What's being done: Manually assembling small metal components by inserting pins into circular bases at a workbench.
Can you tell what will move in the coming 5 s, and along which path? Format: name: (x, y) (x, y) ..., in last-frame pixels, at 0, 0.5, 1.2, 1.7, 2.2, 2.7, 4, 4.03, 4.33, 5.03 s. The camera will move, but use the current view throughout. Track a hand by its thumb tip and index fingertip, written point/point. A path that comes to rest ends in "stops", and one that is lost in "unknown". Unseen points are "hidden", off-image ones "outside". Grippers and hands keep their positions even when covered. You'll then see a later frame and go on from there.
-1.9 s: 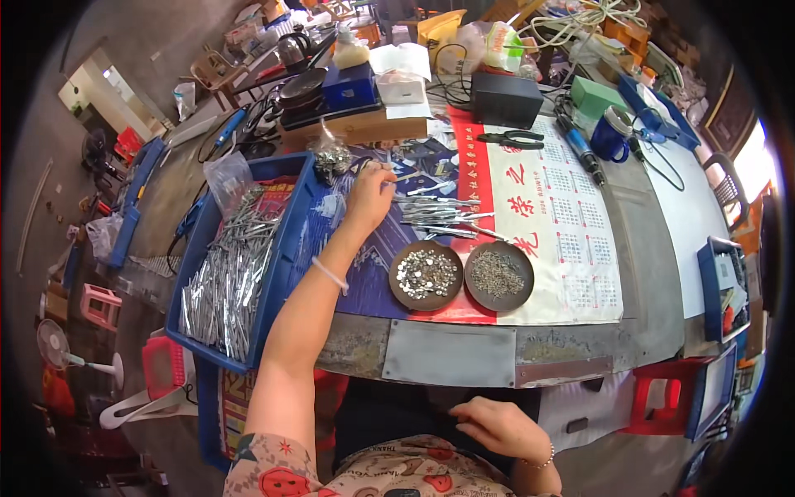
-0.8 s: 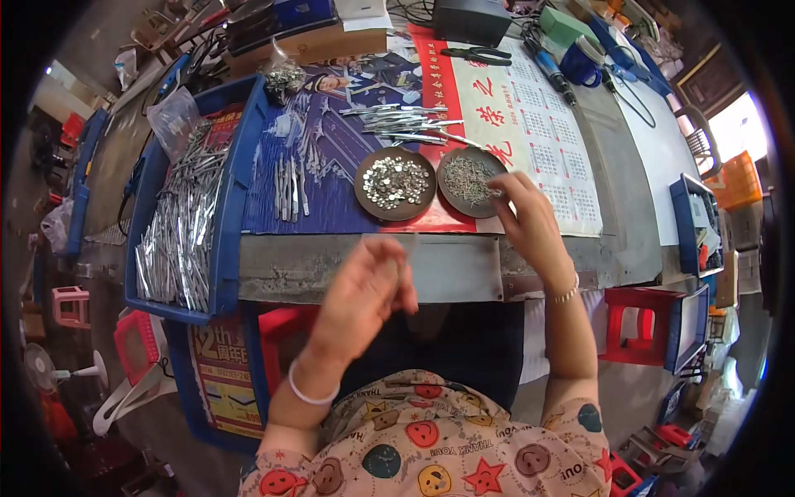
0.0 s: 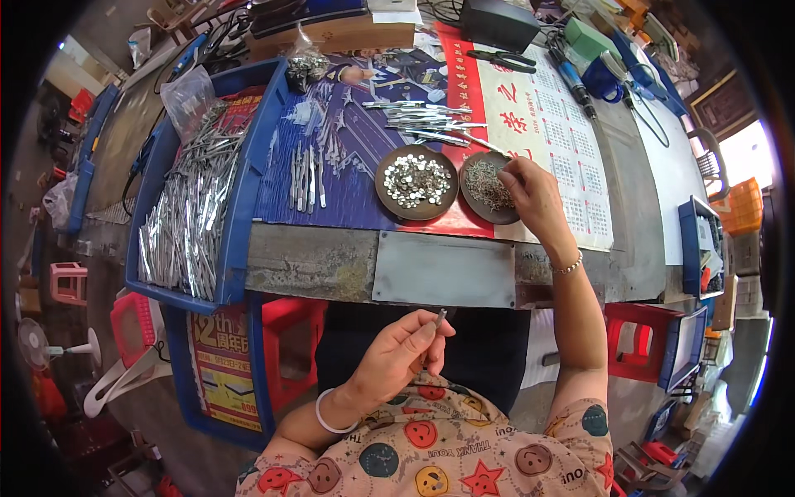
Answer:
flat silver metal strip: (439, 323) (443, 318) (450, 315) (450, 320) (456, 328) (462, 339) (435, 338) (434, 337) (409, 329) (415, 315)
left hand: (430, 329)/(452, 331) (432, 321)/(454, 325) (439, 314)/(456, 324) (440, 316)/(453, 330) (448, 323)/(460, 339) (458, 338)/(455, 350) (430, 339)/(447, 331) (428, 338)/(445, 329) (408, 330)/(422, 322) (412, 319)/(420, 310)
right hand: (506, 175)/(510, 175) (514, 192)/(516, 191) (518, 187)/(514, 179) (475, 310)/(478, 299) (475, 315)/(481, 305) (472, 327)/(478, 315) (457, 290)/(452, 274) (459, 274)/(454, 258) (457, 217)/(448, 205) (452, 265)/(449, 257)

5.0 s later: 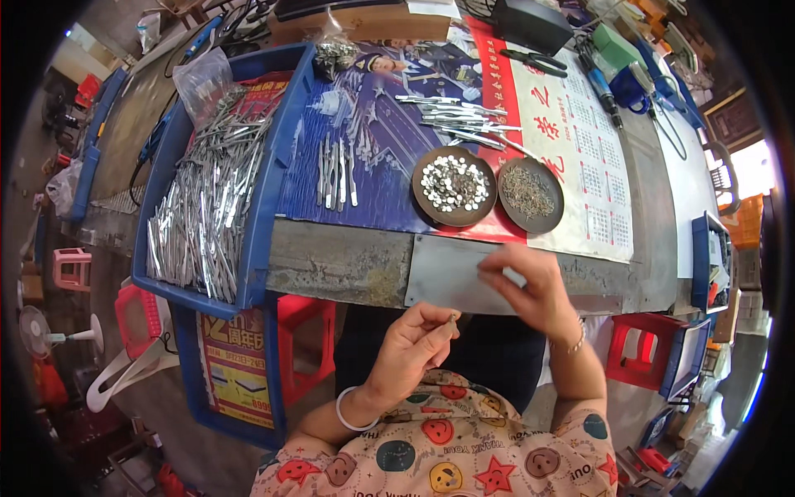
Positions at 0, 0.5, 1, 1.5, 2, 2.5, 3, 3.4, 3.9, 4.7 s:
flat silver metal strip: (450, 323) (473, 330) (478, 332) (485, 323) (489, 319) hidden hidden hidden hidden (475, 334)
left hand: (446, 327)/(455, 318) (468, 332)/(477, 315) (470, 340)/(483, 320) (480, 333)/(487, 317) (484, 331)/(488, 316) (494, 334)/(501, 316) (493, 341)/(498, 324) (496, 340)/(503, 318) (494, 344)/(504, 322) (472, 346)/(473, 337)
right hand: (490, 275)/(488, 266) (479, 335)/(484, 327) (482, 336)/(492, 330) (485, 327)/(490, 319) (492, 325)/(488, 311) (506, 320)/(501, 311) (508, 316)/(497, 324) (506, 317)/(507, 330) (500, 320)/(506, 329) (486, 338)/(491, 326)

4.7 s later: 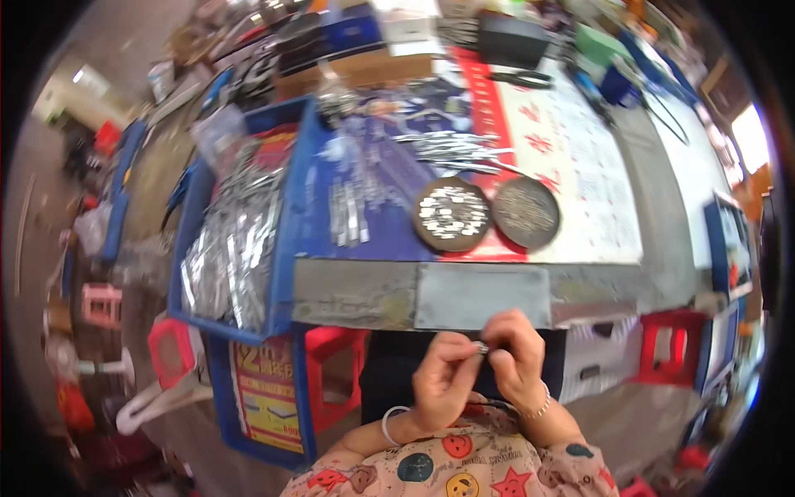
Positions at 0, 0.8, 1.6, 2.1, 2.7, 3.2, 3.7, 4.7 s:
flat silver metal strip: (481, 349) (505, 353) (512, 348) (564, 310) (597, 227) stops
flat silver metal strip: hidden hidden hidden hidden (434, 138) (415, 116) (444, 263) (469, 334)
left hand: (479, 360)/(477, 351) (500, 365)/(502, 355) (505, 357)/(509, 353) (502, 340)/(504, 306) (421, 135)/(416, 128) (412, 114)/(404, 121) (434, 276)/(448, 276) (456, 343)/(472, 345)
right hand: (492, 352)/(495, 341) (496, 351)/(509, 348) (555, 333)/(508, 336) (583, 284)/(577, 289) (602, 245)/(606, 229) (551, 325)/(555, 312) (555, 256)/(558, 245) (524, 289)/(524, 284)

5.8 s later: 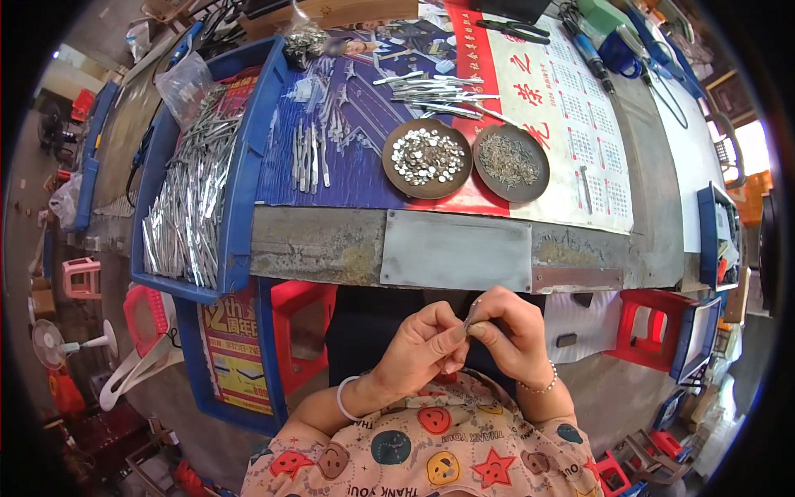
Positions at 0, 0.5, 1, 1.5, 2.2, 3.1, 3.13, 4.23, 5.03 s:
flat silver metal strip: (470, 318) (474, 320) (446, 293) (428, 290) (457, 294) (475, 299) (476, 299) (473, 314) (470, 320)
left hand: (455, 326)/(453, 335) (461, 327)/(457, 336) (435, 309)/(454, 299) (417, 304)/(432, 295) (446, 311)/(456, 292) (460, 320)/(464, 298) (461, 321)/(466, 299) (460, 332)/(463, 315) (458, 339)/(462, 322)
right hand: (470, 328)/(477, 323) (471, 330)/(475, 316) (467, 253)/(460, 231) (459, 199)/(450, 187) (462, 310)/(466, 304) (464, 301)/(469, 301) (465, 301)/(470, 304) (473, 315)/(522, 271) (487, 302)/(530, 258)

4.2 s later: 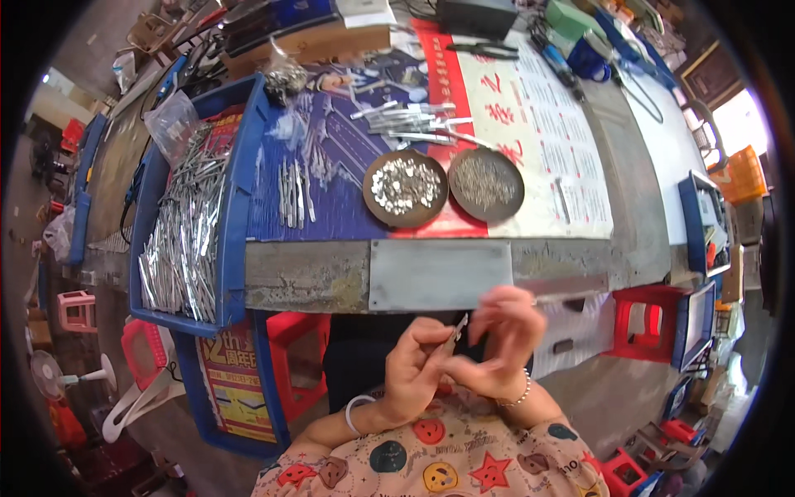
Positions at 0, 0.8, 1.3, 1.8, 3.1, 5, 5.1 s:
flat silver metal strip: (457, 333) (454, 338) (453, 344) (448, 342) (456, 331) (312, 177) (307, 176)
left hand: (447, 350)/(447, 335) (445, 358)/(446, 341) (444, 362)/(443, 356) (438, 358)/(438, 346) (442, 357)/(444, 333) (314, 188)/(307, 176) (311, 185)/(304, 173)
right hand: (457, 333)/(499, 288) (470, 320)/(507, 275) (454, 336)/(463, 329) (444, 339)/(452, 343) (445, 338)/(450, 339) (497, 278)/(491, 283) (496, 280)/(491, 284)

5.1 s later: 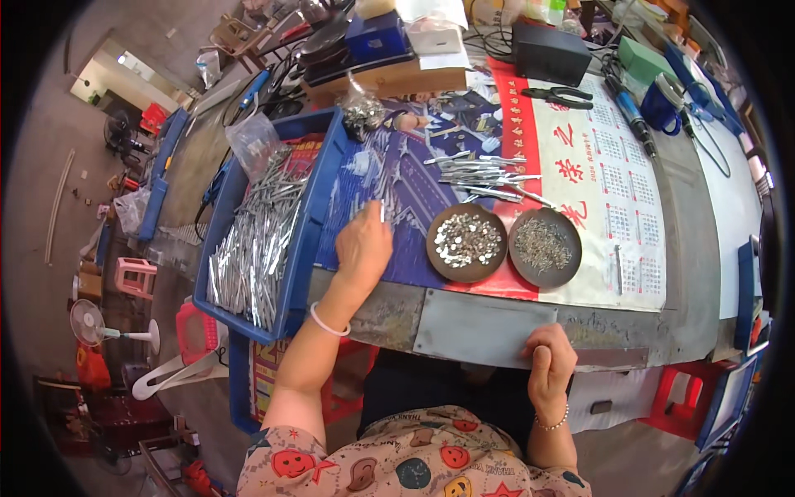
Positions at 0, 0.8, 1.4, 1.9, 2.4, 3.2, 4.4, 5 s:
flat silver metal strip: hidden (433, 121) (468, 371) (473, 375) (489, 375) (495, 386) (562, 452) (452, 387)
left hand: (386, 223)/(380, 210) (427, 130)/(429, 134) (462, 371)/(478, 377) (467, 364)/(484, 376) (480, 366)/(493, 377) (487, 389)/(488, 398) (561, 450)/(579, 448) (446, 387)/(464, 382)
right hand: (538, 345)/(533, 347) (546, 326)/(553, 314) (560, 243)/(565, 241) (552, 297)/(551, 297) (508, 365)/(508, 358) (496, 390)/(500, 383) (337, 440)/(346, 437) (504, 308)/(499, 296)

